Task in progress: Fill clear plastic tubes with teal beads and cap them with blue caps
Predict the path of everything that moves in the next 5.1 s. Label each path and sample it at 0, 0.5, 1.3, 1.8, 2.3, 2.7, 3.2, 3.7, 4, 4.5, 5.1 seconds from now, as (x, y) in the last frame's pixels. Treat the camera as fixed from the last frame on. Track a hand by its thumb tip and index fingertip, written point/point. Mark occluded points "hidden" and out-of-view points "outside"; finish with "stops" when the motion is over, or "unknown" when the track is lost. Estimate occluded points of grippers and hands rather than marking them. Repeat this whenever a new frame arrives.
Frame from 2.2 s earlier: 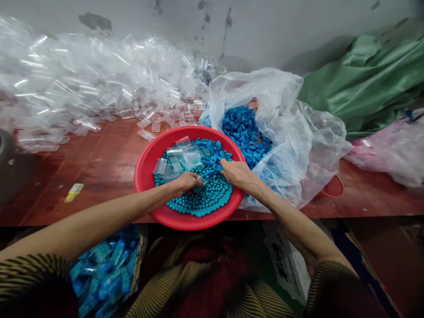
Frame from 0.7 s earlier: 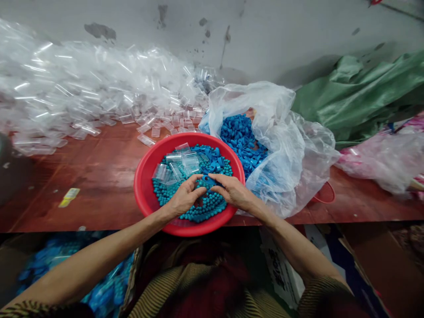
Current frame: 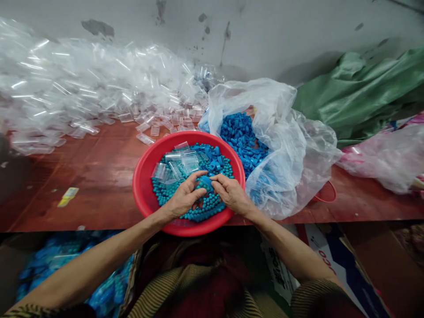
clear plastic tube: (203, 189) (201, 189) (199, 185) (155, 188) (119, 189) stops
blue cap: (206, 182) (202, 181) (201, 176) (193, 177) (123, 182) stops
clear plastic tube: hidden hidden hidden hidden hidden hidden (182, 191) (177, 187) (185, 180) (200, 193) (201, 192)
left hand: (210, 190)/(208, 173) (208, 185)/(204, 176) (208, 186)/(206, 171) (200, 181)/(199, 174) (124, 183)/(117, 174) (139, 170)/(141, 165) (169, 180)/(172, 178) (173, 186)/(175, 178) (187, 181)/(186, 174) (201, 195)/(199, 193) (197, 196)/(200, 186)
right hand: (212, 183)/(205, 182) (210, 189)/(203, 180) (193, 201)/(200, 170) (188, 199)/(192, 171) (202, 192)/(199, 183) (171, 187)/(168, 189) (193, 198)/(189, 202) (189, 191)/(185, 188) (190, 183)/(190, 181) (214, 178)/(211, 177) (214, 189)/(217, 186)

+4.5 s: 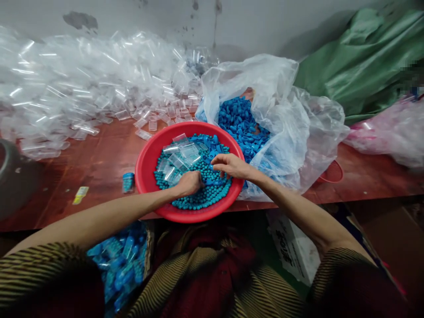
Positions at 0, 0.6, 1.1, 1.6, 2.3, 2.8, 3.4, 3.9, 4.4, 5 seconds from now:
clear plastic tube: (201, 183) (202, 181) (203, 180) (201, 171) (199, 174) (196, 172) (195, 175) (190, 179) (118, 183) (113, 178)
blue cap: hidden hidden (207, 172) (209, 163) (202, 167) (198, 166) (197, 168) (188, 172) (118, 174) (114, 169)
left hand: (203, 185)/(201, 182) (199, 186)/(201, 176) (208, 184)/(205, 182) (211, 171)/(207, 167) (205, 172)/(205, 160) (203, 169)/(201, 163) (206, 173)/(204, 161) (195, 174)/(193, 169) (120, 175)/(120, 167) (179, 188)/(178, 184)
right hand: (214, 167)/(211, 166) (214, 178)/(218, 174) (213, 176)/(211, 174) (208, 165)/(208, 164) (208, 171)/(211, 175) (206, 169)/(207, 170) (191, 193)/(192, 158) (189, 194)/(188, 161) (198, 187)/(194, 180) (214, 168)/(208, 163)

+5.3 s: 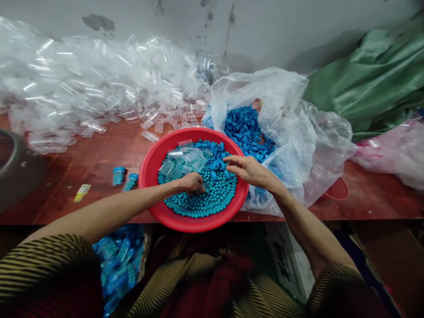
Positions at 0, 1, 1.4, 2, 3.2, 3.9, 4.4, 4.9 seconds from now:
clear plastic tube: (202, 187) (203, 186) (202, 180) (189, 179) (191, 183) stops
left hand: (206, 192)/(201, 190) (212, 189)/(207, 186) (208, 179)/(204, 176) (194, 175)/(192, 175) (197, 182)/(196, 168) (199, 182)/(197, 175) (199, 178)/(197, 162) (203, 179)/(200, 173)
right hand: (226, 168)/(220, 162) (213, 165)/(216, 164) (216, 163)/(216, 164) (205, 170)/(211, 171) (200, 178)/(194, 176) (205, 179)/(198, 171) (189, 198)/(194, 162) (190, 196)/(195, 172)

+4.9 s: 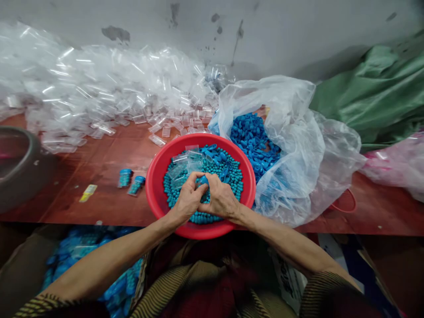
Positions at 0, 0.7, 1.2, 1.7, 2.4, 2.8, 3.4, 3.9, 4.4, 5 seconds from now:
clear plastic tube: (201, 187) (199, 171) (161, 182) (127, 180) (127, 188) stops
blue cap: (202, 180) (198, 163) (163, 172) (128, 173) (130, 180) stops
clear plastic tube: hidden hidden hidden (201, 196) (211, 190) (213, 182) (214, 180) (215, 179) (207, 180) (198, 188)
left hand: (210, 184)/(207, 178) (207, 168)/(204, 161) (170, 175)/(169, 168) (137, 174)/(131, 166) (217, 188)/(210, 190) (222, 184)/(220, 178) (218, 181)/(221, 178) (226, 178)/(224, 176) (216, 173)/(210, 175) (206, 182)/(204, 183)
right hand: (196, 201)/(202, 177) (193, 191)/(193, 155) (199, 190)/(198, 177) (213, 185)/(213, 181) (229, 170)/(225, 166) (225, 174)/(222, 175) (226, 177)/(223, 178) (226, 192)/(224, 191) (223, 178)/(220, 177) (226, 172)/(223, 174)

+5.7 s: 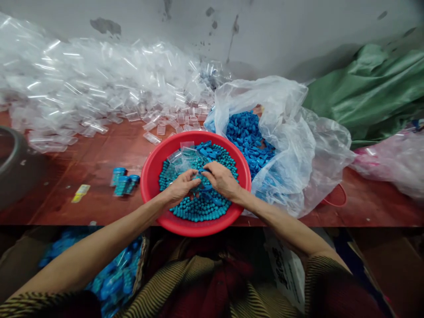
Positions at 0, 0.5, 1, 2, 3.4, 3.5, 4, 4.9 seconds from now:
clear plastic tube: (197, 185) (200, 180) (197, 183) (199, 184) (127, 185) stops
blue cap: (204, 173) (204, 171) (200, 176) (200, 176) (130, 176) stops
clear plastic tube: hidden hidden hidden hidden (178, 185) (180, 184) (196, 180) (191, 186)
left hand: (206, 180)/(201, 176) (204, 180)/(201, 175) (203, 180)/(202, 169) (204, 181)/(202, 168) (170, 172)/(173, 167) (178, 177)/(182, 169) (194, 185)/(193, 181) (194, 191)/(191, 182)
right hand: (205, 171)/(203, 169) (208, 174)/(204, 170) (205, 178)/(200, 180) (194, 194)/(195, 165) (187, 188)/(188, 172) (188, 187)/(187, 172) (198, 182)/(199, 186) (207, 167)/(205, 162)

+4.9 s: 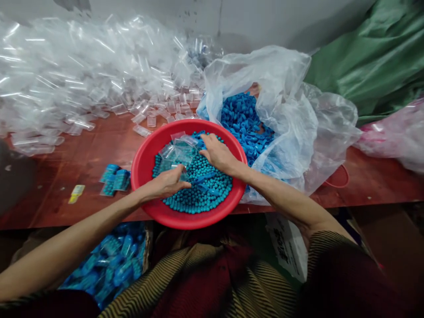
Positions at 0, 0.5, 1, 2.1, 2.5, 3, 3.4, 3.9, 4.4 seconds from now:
clear plastic tube: (185, 179) (195, 184) (207, 170) (201, 167) (199, 171) (195, 170) (195, 171) (157, 175) (123, 179)
blue cap: hidden hidden hidden (206, 159) (202, 164) (198, 162) (196, 163) (191, 164) (124, 166)
left hand: (190, 184)/(186, 175) (194, 190)/(193, 187) (219, 169)/(217, 168) (211, 166)/(208, 155) (210, 165)/(205, 158) (204, 167)/(200, 157) (204, 169)/(201, 157) (202, 164)/(198, 161) (119, 164)/(113, 155)
right hand: (201, 158)/(199, 153) (210, 172)/(211, 171) (220, 153)/(216, 152) (211, 161)/(209, 163) (209, 166)/(205, 170) (205, 161)/(200, 146) (191, 186)/(193, 154) (188, 184)/(189, 158) (198, 189)/(198, 185)

